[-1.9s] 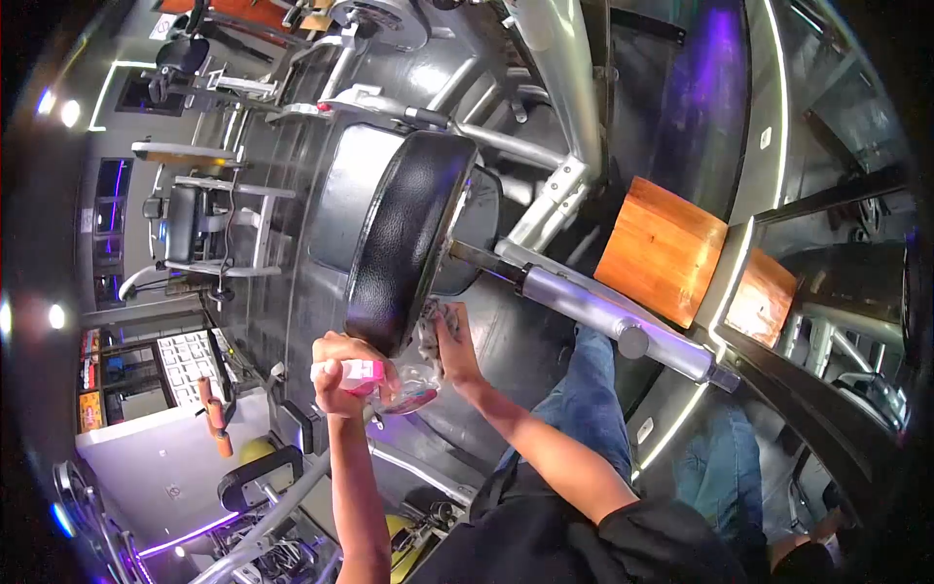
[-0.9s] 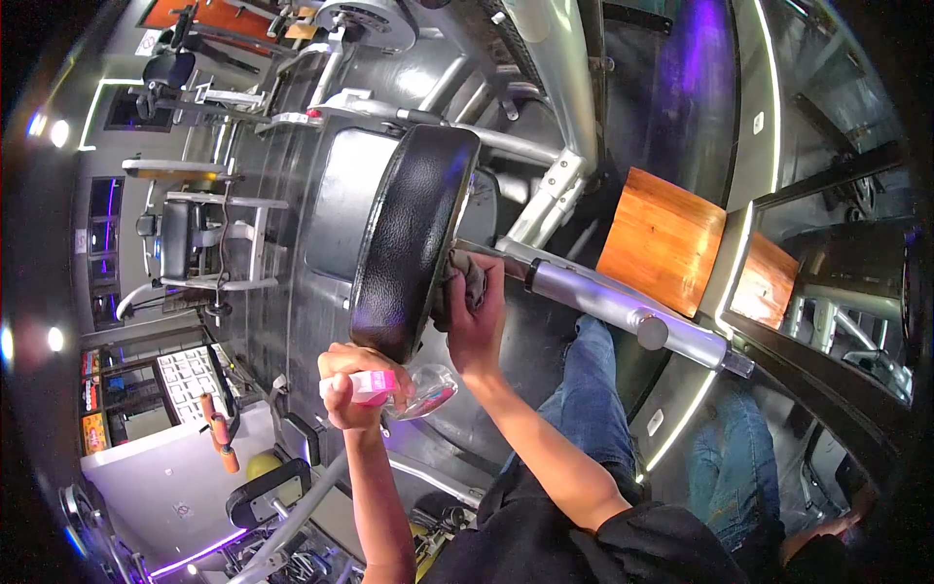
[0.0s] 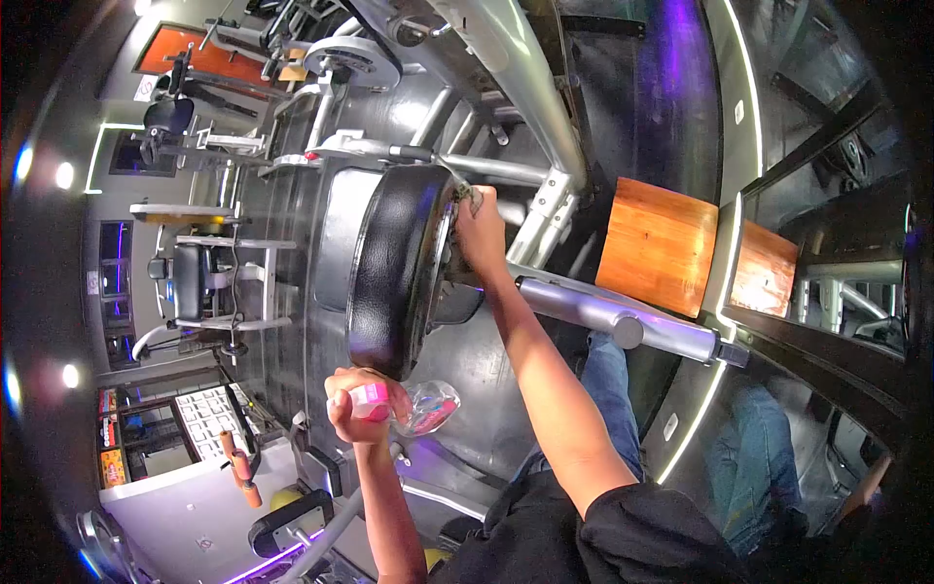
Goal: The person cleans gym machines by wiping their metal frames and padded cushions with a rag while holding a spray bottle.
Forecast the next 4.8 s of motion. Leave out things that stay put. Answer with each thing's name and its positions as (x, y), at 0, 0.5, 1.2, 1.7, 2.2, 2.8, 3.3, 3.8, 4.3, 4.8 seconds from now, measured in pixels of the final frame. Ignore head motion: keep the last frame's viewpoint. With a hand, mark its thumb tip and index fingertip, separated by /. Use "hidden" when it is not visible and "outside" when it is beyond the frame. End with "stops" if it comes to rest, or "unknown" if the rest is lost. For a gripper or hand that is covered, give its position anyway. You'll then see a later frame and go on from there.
clear spray bottle with pink nozzle: (410, 406) (409, 406) (411, 405) (410, 402) (400, 412) (481, 379) (486, 338) (515, 407) (525, 415) (524, 430)
gray-brown rag: (466, 196) (459, 209) (445, 324) (442, 339) (462, 348) (536, 317) (542, 269) (520, 258) (504, 250) (520, 260)
left hand: (331, 395)/(386, 393) (336, 397)/(388, 390) (335, 395)/(387, 397) (335, 398)/(389, 396) (346, 391)/(401, 382) (474, 348)/(493, 357) (474, 307)/(493, 319) (475, 356)/(502, 355) (482, 362)/(514, 365) (484, 379)/(513, 377)
right hand: (461, 191)/(474, 189) (451, 209)/(472, 209) (440, 312)/(445, 302) (441, 314)/(447, 305) (452, 314)/(456, 308) (534, 333)/(517, 281) (544, 282)/(525, 245) (475, 267)/(459, 249) (491, 262)/(486, 254) (512, 277)/(501, 263)

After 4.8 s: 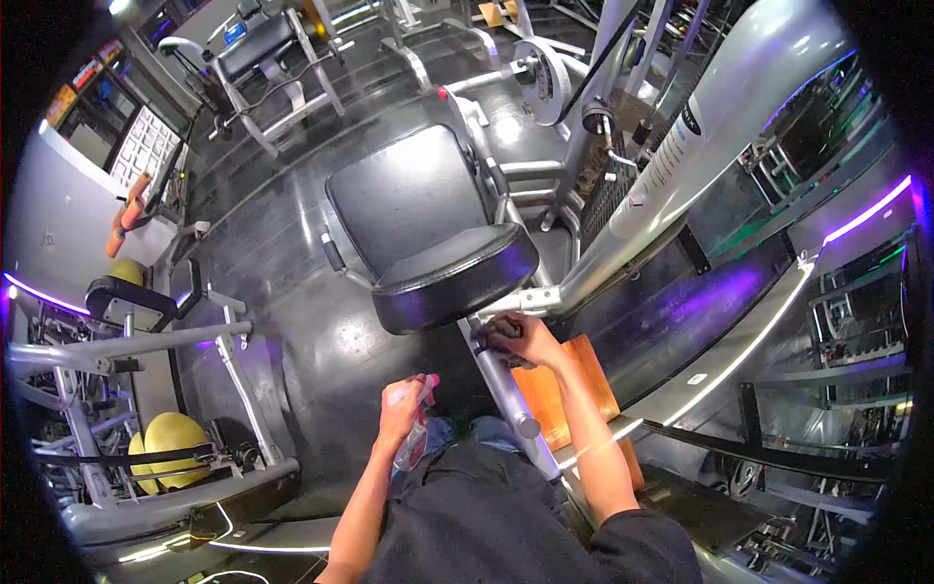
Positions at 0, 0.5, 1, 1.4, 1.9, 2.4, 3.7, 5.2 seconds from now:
clear spray bottle with pink nozzle: (413, 423) (407, 433) (404, 443) (402, 442) (400, 442) (411, 432) (428, 418) (379, 436)
gray-brown rag: (504, 330) (472, 332) (445, 333) (461, 340) (483, 349) (493, 352) (502, 350) (525, 420)
left hand: (422, 373)/(434, 387) (412, 382)/(427, 397) (407, 396)/(424, 410) (405, 398)/(422, 410) (402, 398)/(418, 411) (421, 389)/(432, 404) (437, 376)/(447, 390) (390, 392)/(403, 410)
right hand: (491, 334)/(491, 318) (458, 317)/(451, 307) (462, 343)/(466, 335) (468, 324)/(459, 317) (482, 386)/(478, 383) (490, 361)/(492, 340) (499, 357)/(502, 341) (494, 426)/(501, 423)

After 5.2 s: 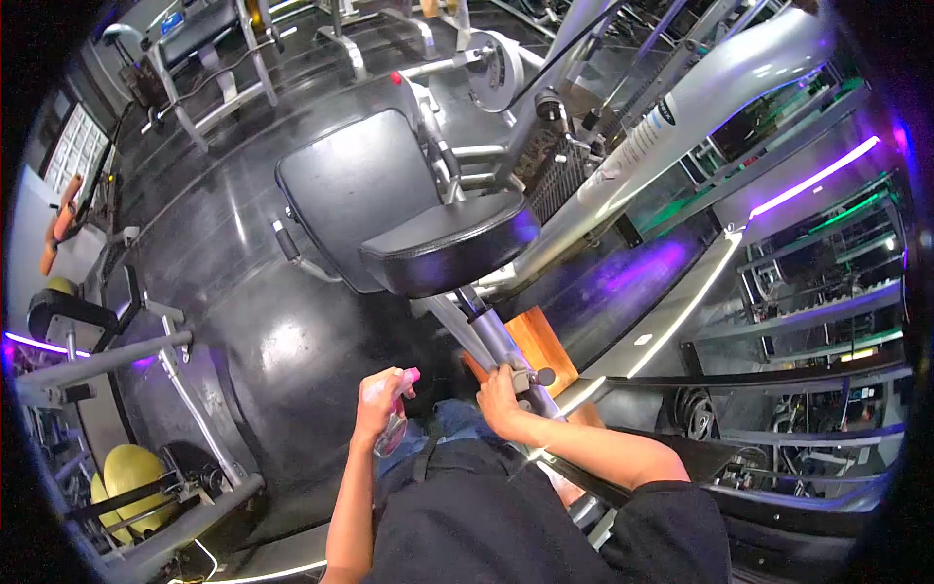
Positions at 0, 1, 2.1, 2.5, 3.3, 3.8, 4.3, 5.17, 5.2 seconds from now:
clear spray bottle with pink nozzle: (393, 416) (428, 424) (463, 407) (457, 412) (417, 427) (394, 436) (379, 435) (369, 416) (368, 414)
gray-brown rag: (518, 381) (545, 371) (547, 374) (556, 422) (512, 408) (516, 403) (466, 349) (434, 304) (434, 303)
left hand: (400, 367)/(412, 385) (444, 380)/(450, 397) (482, 367)/(479, 388) (474, 369)/(474, 390) (426, 380)/(433, 398) (402, 390)/(411, 406) (384, 391)/(393, 411) (383, 384)/(384, 403) (382, 381)/(383, 401)
right hand: (490, 392)/(495, 389) (537, 369)/(533, 362) (544, 379)/(544, 369) (552, 429)/(548, 414) (521, 440)/(519, 432) (506, 425)/(507, 413) (460, 373)/(460, 364) (429, 318)/(427, 313) (428, 319)/(426, 313)

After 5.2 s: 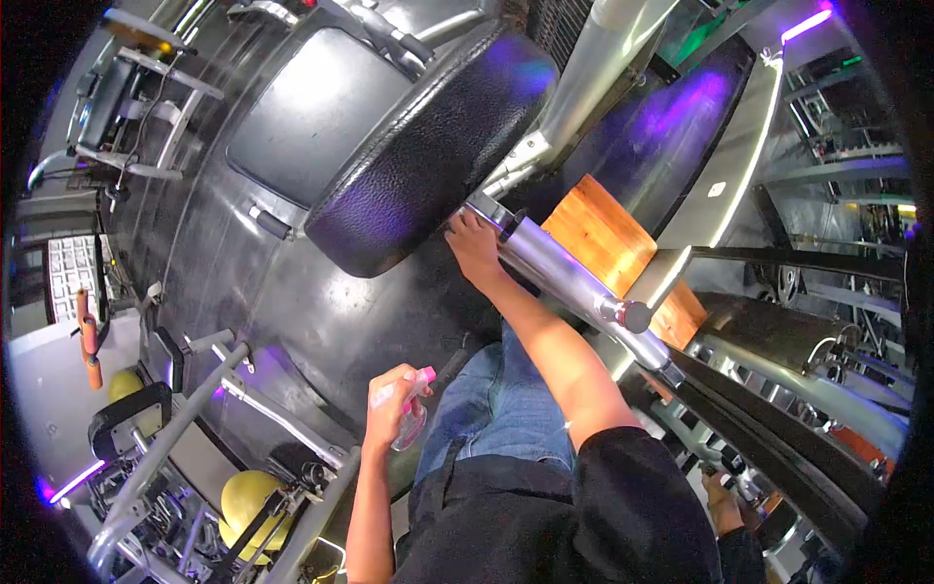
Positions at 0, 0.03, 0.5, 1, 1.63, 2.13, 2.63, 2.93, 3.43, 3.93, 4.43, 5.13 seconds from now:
clear spray bottle with pink nozzle: (409, 413) (406, 411) (401, 400) (393, 402) (402, 408) (388, 413) (404, 394) (465, 366) (512, 279) (506, 256) (503, 259) (499, 251)
gray-brown rag: (458, 219) (457, 218) (490, 305) (467, 247) (459, 232) (505, 303) (636, 340) (618, 238) (565, 259) (548, 253) (498, 227) (501, 225)
left hand: (412, 369)/(424, 386) (409, 366)/(422, 384) (372, 351)/(397, 367) (371, 355)/(393, 373) (385, 361)/(406, 378) (367, 363)/(392, 377) (410, 338)/(421, 350) (494, 316)/(495, 335) (541, 224)/(540, 242) (522, 195)/(524, 211) (486, 194)/(498, 228) (489, 188)/(497, 226)
right hand: (457, 239)/(454, 233) (456, 240)/(453, 233) (501, 288)/(495, 277) (494, 224)/(477, 215) (461, 226)/(467, 219) (523, 280)/(504, 272) (628, 311)/(601, 268) (605, 230)/(593, 218) (549, 265)/(537, 248) (540, 255)/(536, 244) (492, 231)/(491, 216) (497, 225)/(496, 218)

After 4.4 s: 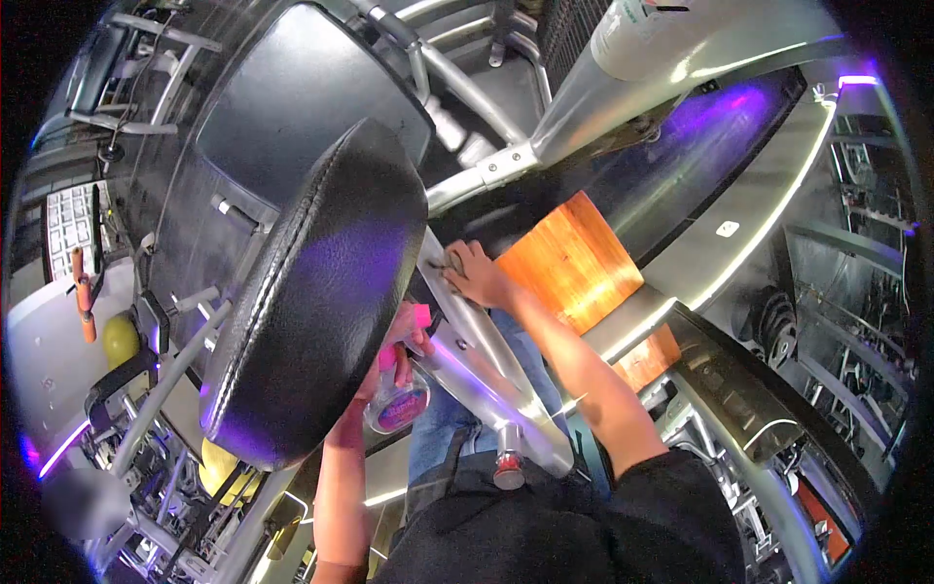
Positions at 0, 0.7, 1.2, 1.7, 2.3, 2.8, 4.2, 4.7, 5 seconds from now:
clear spray bottle with pink nozzle: (400, 380) (396, 373) (391, 372) (394, 380) (301, 505) (217, 493) (82, 240) (65, 215) (64, 198)
gray-brown rag: (452, 264) (456, 262) (443, 245) (522, 336) (450, 489) (265, 442) (112, 165) (88, 158) (89, 143)
left hand: (392, 305)/(408, 332) (399, 294)/(407, 330) (390, 288)/(399, 325) (403, 304)/(419, 322) (301, 485)/(323, 483) (195, 469)/(214, 469) (75, 211)/(85, 210) (63, 191)/(67, 193) (64, 181)/(67, 183)
right hand: (443, 270)/(448, 250) (449, 264)/(453, 253) (438, 248)/(439, 234) (513, 340)/(505, 319) (437, 491)/(409, 426) (244, 429)/(242, 397) (106, 146)/(112, 149) (84, 142)/(90, 144) (86, 131)/(91, 132)

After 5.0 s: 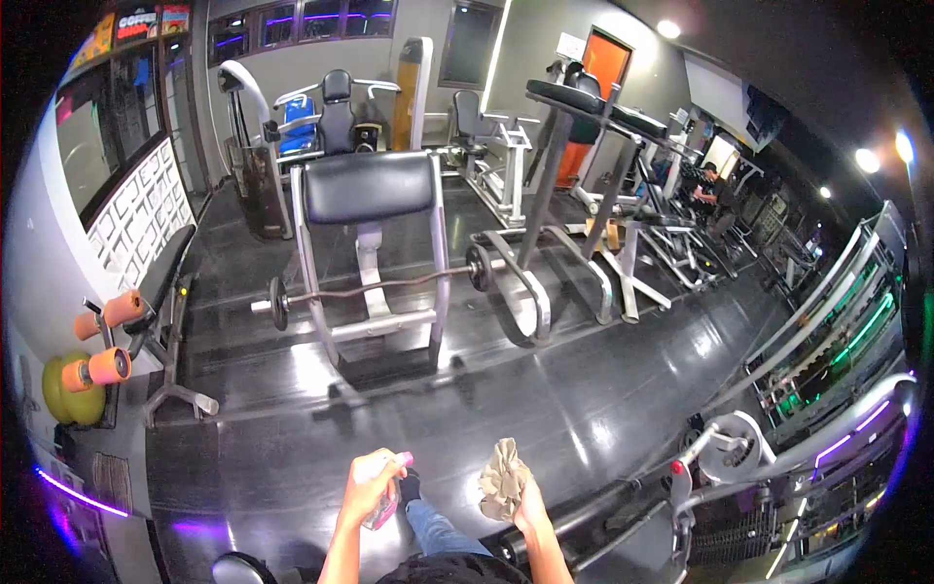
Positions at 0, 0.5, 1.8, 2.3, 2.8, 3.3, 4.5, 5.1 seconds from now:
clear spray bottle with pink nozzle: (382, 493) (300, 349) (224, 229) (240, 207) (264, 177) (264, 176) (254, 181) (246, 182)
gray-brown rag: (502, 480) (393, 321) (275, 224) (281, 208) (277, 202) (282, 181) (295, 167) (292, 169)
left hand: (405, 466)/(409, 478) (310, 318)/(315, 332) (237, 214)/(240, 223) (250, 191)/(252, 202) (285, 163)/(281, 175) (286, 162)/(282, 174) (271, 169)/(270, 180) (263, 171)/(263, 181)
right hand: (515, 458)/(499, 455) (402, 301)/(392, 303) (282, 212)/(282, 216) (281, 202)/(285, 204) (281, 196)/(286, 201) (280, 178)/(292, 179) (295, 168)/(302, 162) (290, 175)/(294, 164)

